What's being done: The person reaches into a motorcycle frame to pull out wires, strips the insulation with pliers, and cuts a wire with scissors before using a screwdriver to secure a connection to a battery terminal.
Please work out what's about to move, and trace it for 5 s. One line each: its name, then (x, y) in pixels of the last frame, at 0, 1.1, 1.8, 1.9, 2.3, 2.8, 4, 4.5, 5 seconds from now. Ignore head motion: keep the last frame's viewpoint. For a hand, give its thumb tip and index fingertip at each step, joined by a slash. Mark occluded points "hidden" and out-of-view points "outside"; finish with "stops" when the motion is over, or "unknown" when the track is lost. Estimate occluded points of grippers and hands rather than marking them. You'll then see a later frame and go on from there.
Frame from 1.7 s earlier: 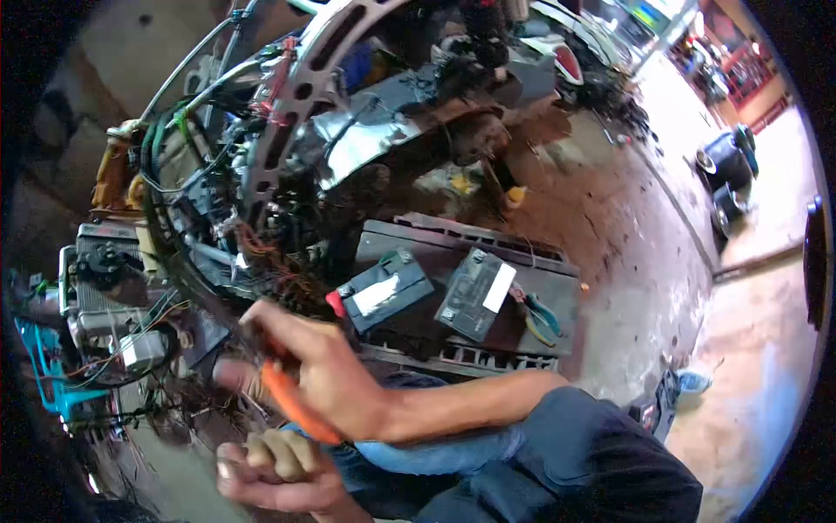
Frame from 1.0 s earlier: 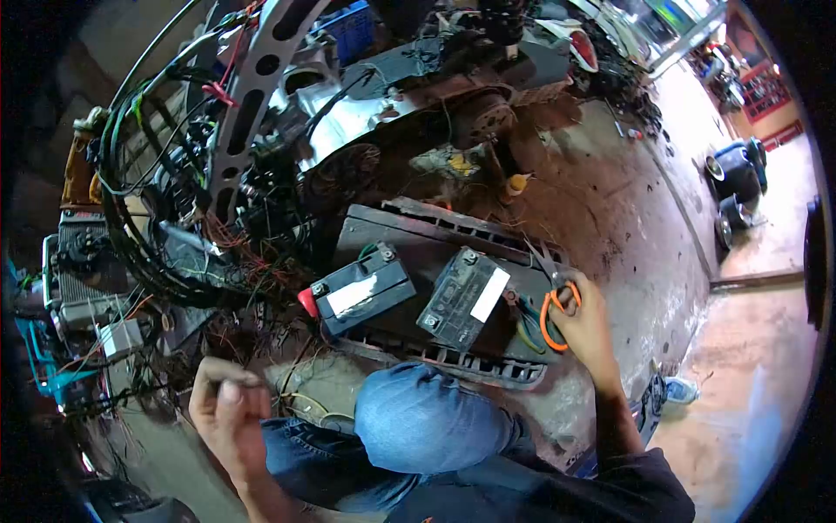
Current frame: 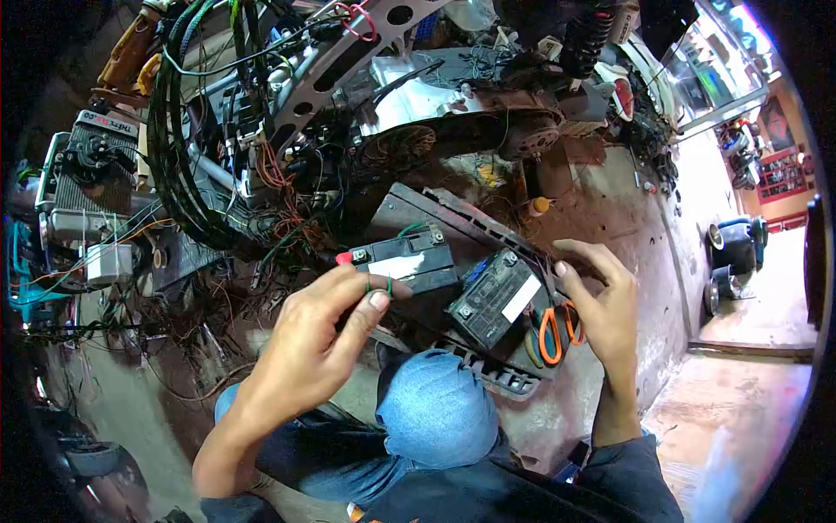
short green wire: (388, 285) (506, 262) (503, 261) (503, 261) (503, 260) hidden hidden hidden hidden
left hand: (381, 298)/(396, 283) (491, 271)/(476, 256) (491, 271)/(478, 253) (492, 270)/(479, 253) (491, 271)/(480, 254) (487, 272)/(480, 267) (501, 272)/(498, 263) (497, 280)/(494, 270) (494, 272)/(492, 264)
right hand: (567, 269)/(568, 246) (529, 263)/(527, 249) (526, 264)/(525, 249) (527, 263)/(525, 249) (525, 264)/(525, 247) (521, 263)/(520, 248) (529, 262)/(529, 245) (526, 263)/(525, 246) (522, 261)/(522, 246)

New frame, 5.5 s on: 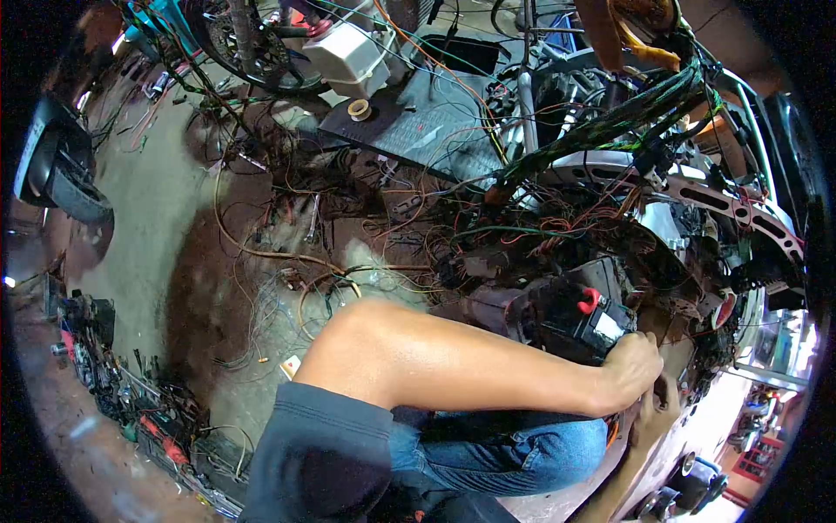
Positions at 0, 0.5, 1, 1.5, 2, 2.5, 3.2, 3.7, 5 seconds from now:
left hand: (636, 371)/(635, 365) (634, 372)/(634, 363) (634, 371)/(634, 363) (632, 372)/(630, 365) (648, 365)/(644, 351) (656, 358)/(651, 345) (638, 373)/(641, 347) (401, 272)/(420, 264) (325, 394)/(329, 393)
right hand: (650, 380)/(656, 371) (650, 381)/(656, 372) (651, 380)/(656, 370) (652, 378)/(655, 371) (654, 381)/(662, 371) (656, 384)/(658, 364) (649, 376)/(655, 367) (652, 363)/(651, 356) (657, 331)/(657, 327)

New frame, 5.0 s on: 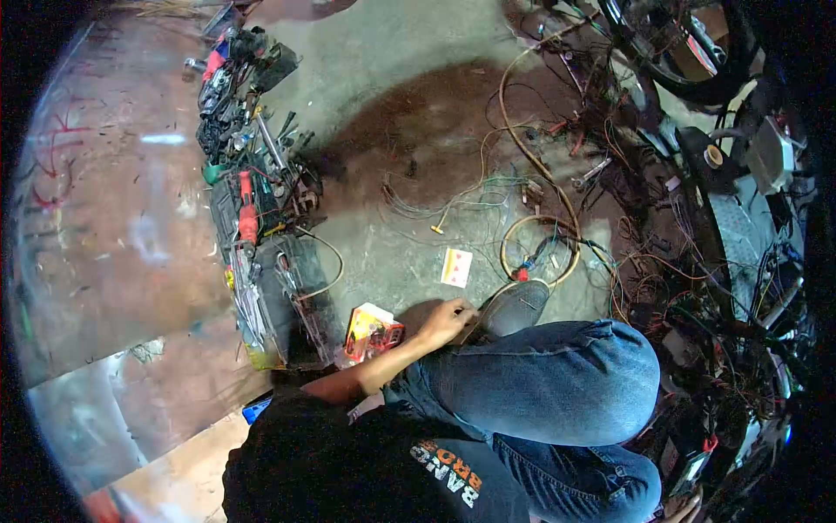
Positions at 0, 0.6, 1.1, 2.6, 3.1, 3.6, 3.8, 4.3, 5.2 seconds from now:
left hand: (473, 311)/(473, 312) (387, 243)/(386, 245) (434, 279)/(433, 279) (521, 285)/(519, 286) (597, 319)/(597, 314) (608, 323)/(607, 323) (636, 300)/(630, 299) (605, 291)/(601, 292) (614, 299)/(610, 304)
right hand: (703, 495)/(698, 493) (702, 505)/(698, 503) (700, 503)/(696, 501) (680, 510)/(687, 511) (677, 517)/(687, 510) (688, 500)/(690, 494) (686, 501)/(686, 493) (681, 520)/(672, 504) (675, 520)/(669, 508)

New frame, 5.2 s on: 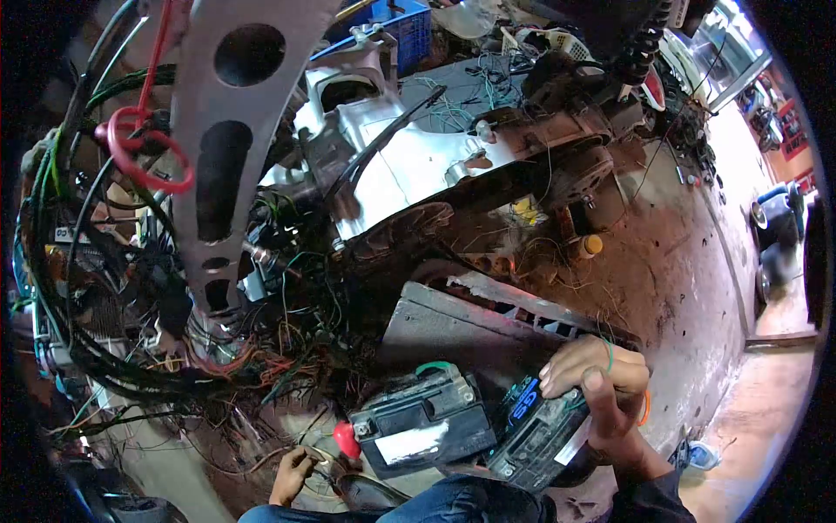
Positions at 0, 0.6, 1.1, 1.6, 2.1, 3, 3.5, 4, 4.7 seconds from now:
short green wire: (610, 357) (625, 361) (623, 364) (595, 354) (572, 355) stops
blue-handled screwdriver: hidden hidden hidden hidden hidden hidden (584, 252) outside (507, 445)
left hand: (311, 458)/(319, 460) (305, 474)/(310, 474) (315, 458)/(320, 459) (296, 474)/(300, 475) (297, 486)/(304, 488) (295, 493)/(301, 494) (237, 491)/(245, 490) (420, 433)/(419, 397) (396, 406)/(405, 373)
right hand: (589, 375)/(556, 390) (620, 387)/(571, 397) (607, 393)/(572, 391) (640, 432)/(594, 379) (504, 230)/(507, 224) (482, 219)/(481, 213) (586, 254)/(580, 241) unknown

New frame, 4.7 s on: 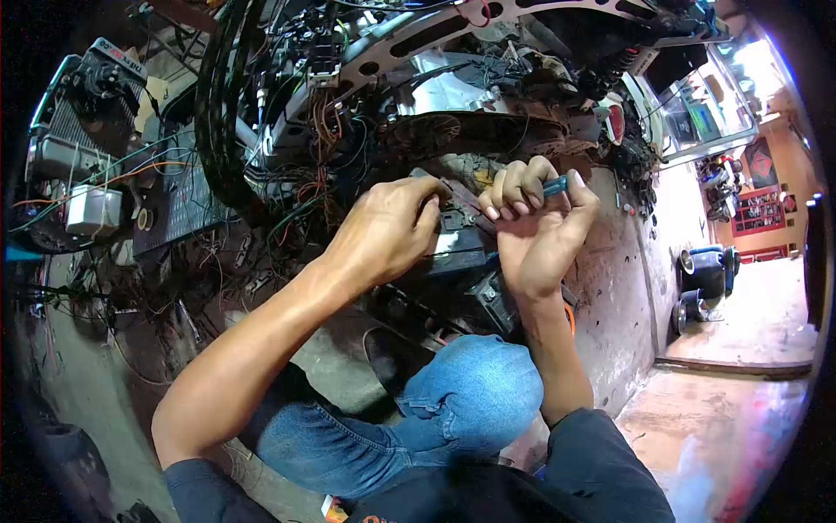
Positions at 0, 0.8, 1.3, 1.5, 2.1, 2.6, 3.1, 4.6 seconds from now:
blue-handled screwdriver: (525, 196) (504, 203) (503, 194) (508, 193) (493, 211) (489, 217) (495, 212) (549, 209)
left hand: (435, 203)/(438, 190) (450, 244)/(432, 210) (451, 243)/(431, 206) (452, 242)/(432, 205) (449, 244)/(432, 206) (450, 244)/(432, 202) (449, 243)/(432, 201) (451, 246)/(435, 208)
right hand: (577, 171)/(541, 202) (574, 167)/(546, 172) (567, 165)/(538, 172) (540, 134)/(528, 188) (500, 191)/(497, 172) (495, 195)/(502, 182) (506, 206)/(510, 187) (522, 216)/(521, 194)

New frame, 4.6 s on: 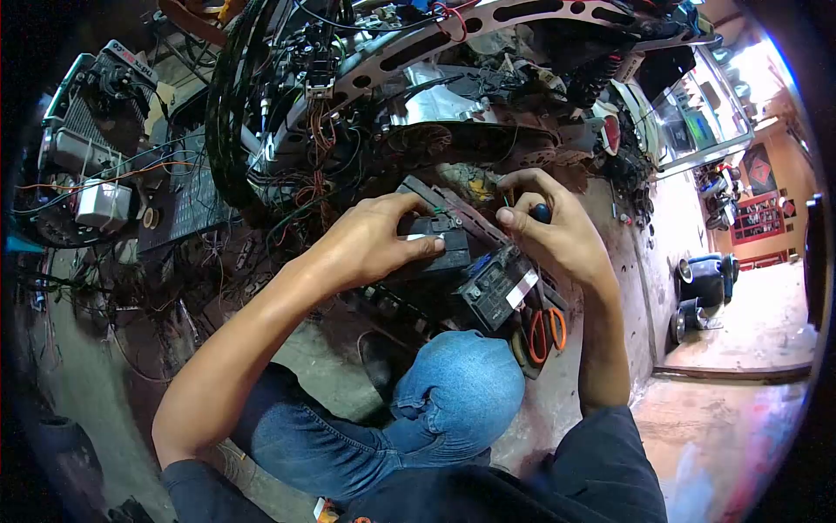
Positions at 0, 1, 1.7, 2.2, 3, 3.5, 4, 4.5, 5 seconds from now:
short green wire: hidden (480, 228) (485, 230) (477, 229) (472, 226) (467, 223) (467, 222) (498, 217) (498, 217)
blue-handled screwdriver: (529, 211) hidden hidden hidden hidden hidden hidden (512, 201) (503, 201)
left hand: (436, 246)/(423, 211) (437, 246)/(424, 212) (441, 248)/(441, 202) (440, 247)/(438, 205) (439, 249)/(436, 207) (440, 248)/(443, 203) stops
right hand: (502, 217)/(503, 197) (517, 230)/(500, 214) (496, 236)/(488, 226) (488, 234)/(491, 215) (482, 227)/(482, 212) (477, 226)/(472, 208) (477, 228)/(470, 209) (546, 185)/(528, 154) (531, 189)/(515, 166)

